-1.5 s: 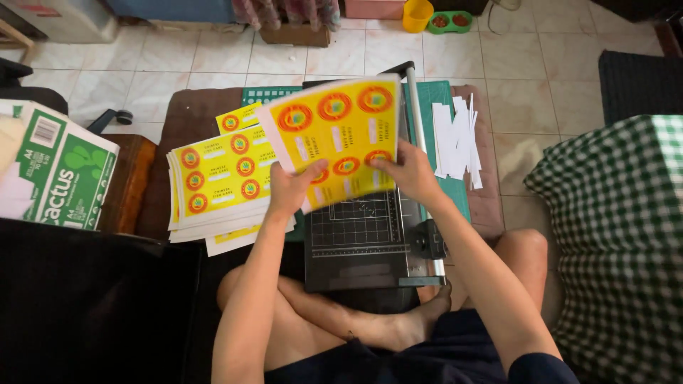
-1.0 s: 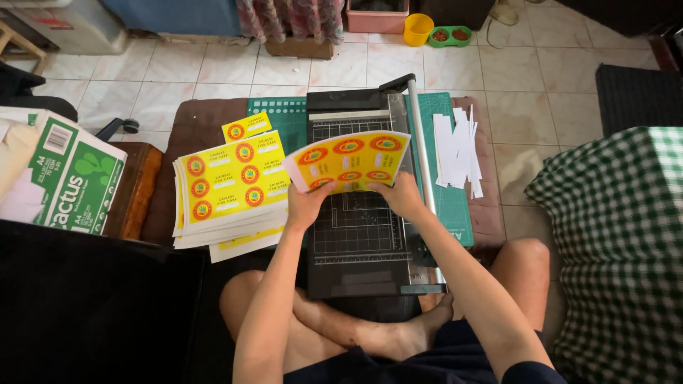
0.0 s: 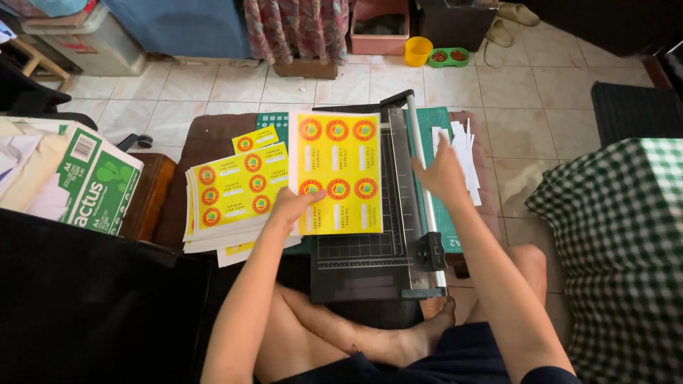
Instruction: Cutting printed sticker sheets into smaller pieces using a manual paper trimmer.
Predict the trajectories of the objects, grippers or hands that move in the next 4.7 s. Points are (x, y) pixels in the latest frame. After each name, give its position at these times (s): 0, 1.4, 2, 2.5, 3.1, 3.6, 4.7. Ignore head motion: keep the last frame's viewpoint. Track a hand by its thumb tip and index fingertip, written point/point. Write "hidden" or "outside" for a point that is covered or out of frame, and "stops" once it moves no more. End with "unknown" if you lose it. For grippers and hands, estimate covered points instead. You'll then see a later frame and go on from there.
bunch of yellow sticker sheets: (337, 173) (369, 169) (379, 178) (381, 175) (378, 173) stops
left hand: (334, 191)/(316, 193) (363, 189)/(342, 186) (382, 195)/(356, 193) (385, 188)/(357, 189) (354, 147)/(342, 147) (353, 141)/(343, 142) (352, 142)/(344, 141)
right hand: (410, 165)/(440, 135) (404, 207)/(430, 161) (405, 208)/(430, 163) (413, 160)/(414, 162) (401, 149)/(405, 156) (396, 144)/(403, 148) (430, 184)/(427, 173)

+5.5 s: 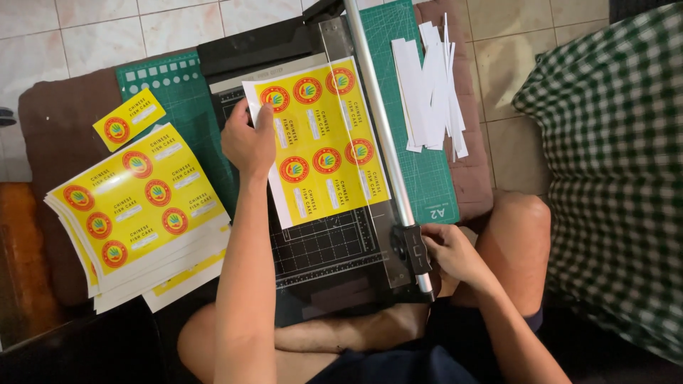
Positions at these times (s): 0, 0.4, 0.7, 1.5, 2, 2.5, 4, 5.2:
left hand: (272, 103)/(262, 101) (273, 104)/(262, 103) (272, 104)/(261, 104) (272, 102)/(261, 103) (273, 102)/(261, 103) (271, 102)/(261, 103) (270, 102)/(260, 101) (291, 118)/(280, 93)
right hand: (419, 241)/(402, 235) (402, 198)/(400, 195) (389, 190)/(391, 198) (388, 190)/(390, 198) (434, 242)/(433, 270) (426, 225)/(425, 253) (316, 141)/(332, 106) (300, 193)/(313, 111)

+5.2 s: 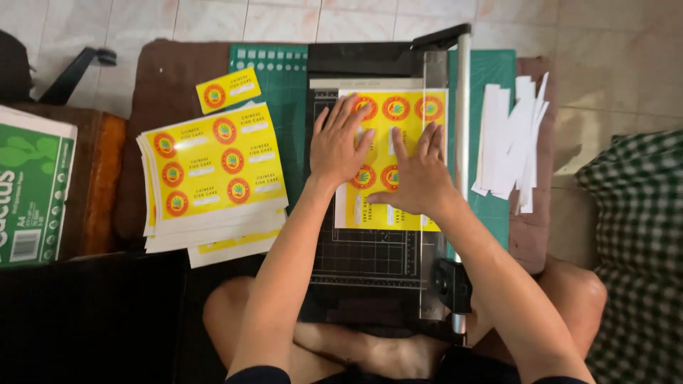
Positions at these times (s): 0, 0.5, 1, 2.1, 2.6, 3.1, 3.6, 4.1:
black sliding cutter head of paper trimmer: (451, 285) (451, 285) (451, 285) (451, 285) (451, 285) (451, 285) (445, 283) (447, 268)
left hand: (374, 130)/(370, 106) (376, 130)/(373, 108) (354, 121)/(337, 101) (390, 147)/(414, 99) (431, 198)/(425, 127) (427, 204)/(427, 121) (429, 204)/(432, 115) (430, 203)/(431, 116)
right hand: (362, 200)/(397, 129) (390, 233)/(378, 208) (385, 165)/(400, 131) (405, 140)/(417, 113) (409, 123)/(423, 106) (461, 178)/(478, 151) (440, 287)/(465, 294) (440, 271)/(464, 281)

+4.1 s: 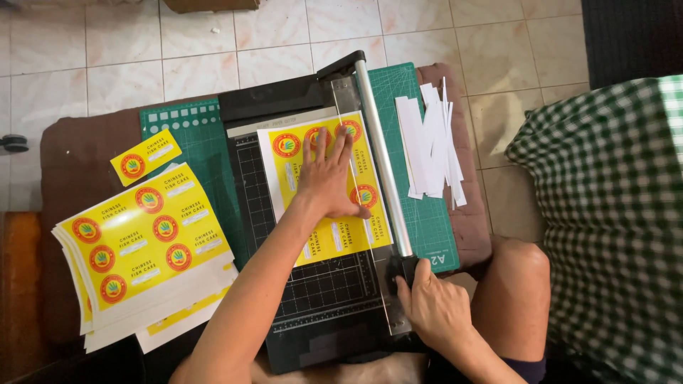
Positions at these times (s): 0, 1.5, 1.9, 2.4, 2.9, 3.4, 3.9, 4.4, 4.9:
bunch of yellow sticker sheets: (324, 188) (324, 187) (323, 186) (323, 186) (323, 187) (326, 188) (327, 193) (309, 197) (273, 230)
black sliding cutter head of paper trimmer: (403, 274) (404, 271) (402, 261) (397, 234) (365, 88) (357, 85) stops
left hand: (372, 217)/(351, 136) (371, 215)/(350, 134) (372, 216)/(351, 135) (374, 216)/(353, 134) (372, 213)/(350, 137) (380, 214)/(349, 137) (305, 160)/(265, 148) (258, 187)/(257, 201) (220, 232)/(217, 259)
right hand: (399, 279)/(423, 282) (398, 276)/(423, 279) (397, 267)/(421, 270) (392, 241)/(413, 245) (352, 104)/(377, 97) (390, 117)/(392, 123) (403, 268)/(403, 252) (400, 270)/(403, 253) (380, 218)/(380, 191)

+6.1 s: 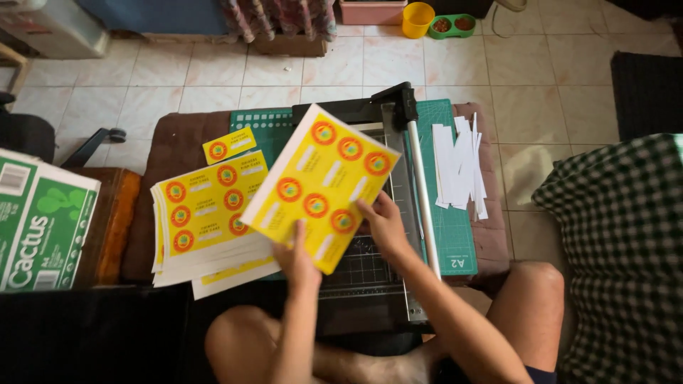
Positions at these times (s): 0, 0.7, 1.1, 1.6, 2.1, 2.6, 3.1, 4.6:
bunch of yellow sticker sheets: (321, 187) (286, 206) (281, 207) (311, 233) (324, 213) (333, 204) (325, 207) (366, 183)
black sliding cutter head of paper trimmer: (404, 107) (402, 106) (415, 206) (423, 272) stops
left hand: (301, 211)/(285, 216) (262, 219)/(251, 215) (254, 212)/(245, 205) (285, 232)/(283, 223) (285, 203)/(237, 176) (319, 212)/(306, 207) (328, 203)/(311, 200) (358, 176)/(343, 176)
right hand: (356, 198)/(358, 191) (400, 109)/(406, 107) (411, 206)/(421, 207) (362, 245)/(390, 170) (347, 211)/(359, 208) (347, 213)/(349, 210) (393, 246)/(420, 186) (394, 243)/(423, 187)

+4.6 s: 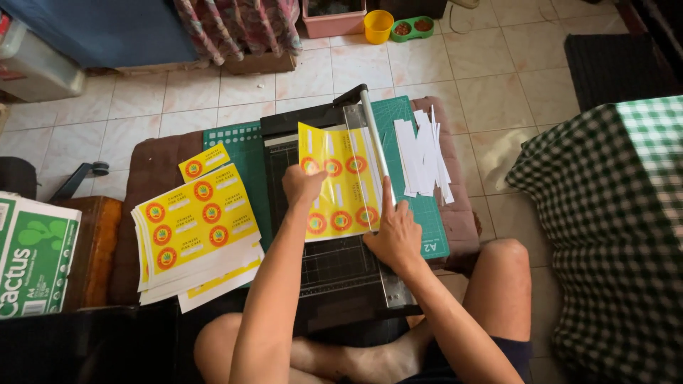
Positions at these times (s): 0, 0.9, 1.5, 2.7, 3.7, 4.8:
left hand: (330, 176)/(317, 178) (336, 176)/(324, 178) (309, 156)/(302, 177) (306, 151)/(292, 148) stops
right hand: (370, 234)/(389, 178) (382, 193)/(385, 195) (371, 145)/(371, 151) (371, 141)/(366, 145) stops

